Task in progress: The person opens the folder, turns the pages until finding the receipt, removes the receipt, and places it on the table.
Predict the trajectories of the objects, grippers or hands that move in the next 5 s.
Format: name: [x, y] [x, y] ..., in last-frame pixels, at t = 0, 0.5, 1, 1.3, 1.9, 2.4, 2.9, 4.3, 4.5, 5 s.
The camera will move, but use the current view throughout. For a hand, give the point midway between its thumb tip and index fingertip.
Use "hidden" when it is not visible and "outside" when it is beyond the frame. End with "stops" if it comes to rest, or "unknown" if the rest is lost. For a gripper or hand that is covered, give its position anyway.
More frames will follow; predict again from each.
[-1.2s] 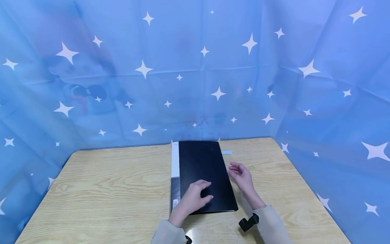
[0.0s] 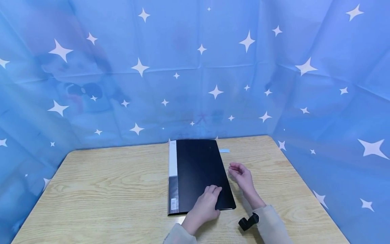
black folder: [198, 175] [199, 175] [200, 174] [200, 173] [198, 169] [193, 168] [186, 171] [176, 174] [174, 174] [170, 174]
left hand: [223, 199] [222, 200] [221, 204] [222, 197] [212, 187] [198, 185] [186, 184] [161, 185] [158, 186] [137, 187]
right hand: [235, 167] [236, 167] [238, 165] [239, 165] [238, 164] [233, 163] [224, 163] [219, 180] stops

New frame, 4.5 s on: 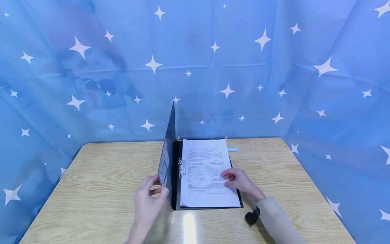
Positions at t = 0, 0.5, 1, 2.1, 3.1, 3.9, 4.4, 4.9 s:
black folder: [184, 171] [179, 171] [178, 171] [176, 171] stops
left hand: [167, 182] [148, 182] [140, 184] [118, 186] [111, 200] [113, 205] [114, 206] [119, 204]

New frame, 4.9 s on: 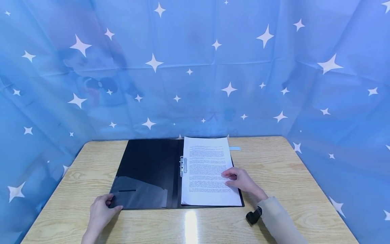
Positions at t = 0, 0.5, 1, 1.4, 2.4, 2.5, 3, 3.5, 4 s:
right hand: [229, 180] [229, 179] [229, 178] [229, 176] [236, 148] [235, 146] [235, 140] [232, 138] [233, 137]

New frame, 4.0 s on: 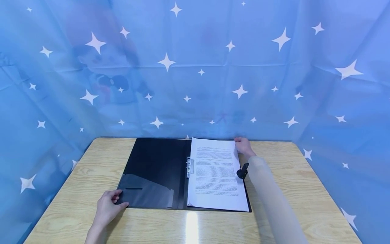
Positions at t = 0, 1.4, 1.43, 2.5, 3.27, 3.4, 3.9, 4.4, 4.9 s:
right hand: [241, 140] [241, 143] [241, 143] [242, 152] [243, 159] [243, 161] [243, 165] [241, 168] [239, 165]

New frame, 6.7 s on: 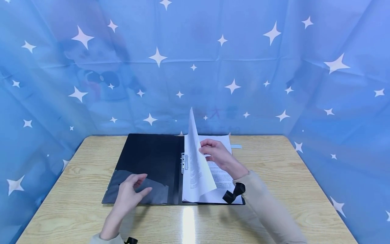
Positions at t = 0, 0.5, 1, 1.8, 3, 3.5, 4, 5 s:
printed white page: [196, 159] [193, 159] [187, 157] [183, 159] [176, 159] [173, 160] [169, 163] [167, 165]
left hand: [153, 183] [165, 179] [177, 179] [183, 186] [163, 184] [159, 181] [154, 184] [151, 191]
right hand: [204, 149] [196, 149] [188, 150] [181, 149] [185, 152] [193, 151] [200, 153] [211, 154]

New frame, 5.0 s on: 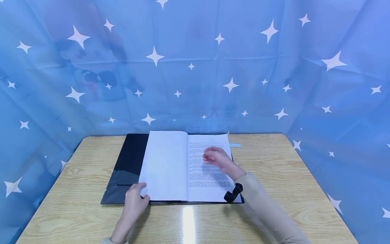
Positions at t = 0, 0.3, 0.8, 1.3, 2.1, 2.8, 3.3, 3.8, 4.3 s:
right hand: [209, 153] [212, 153] [218, 149] [226, 141] [228, 132] [231, 127] [233, 128] [232, 129] [230, 131]

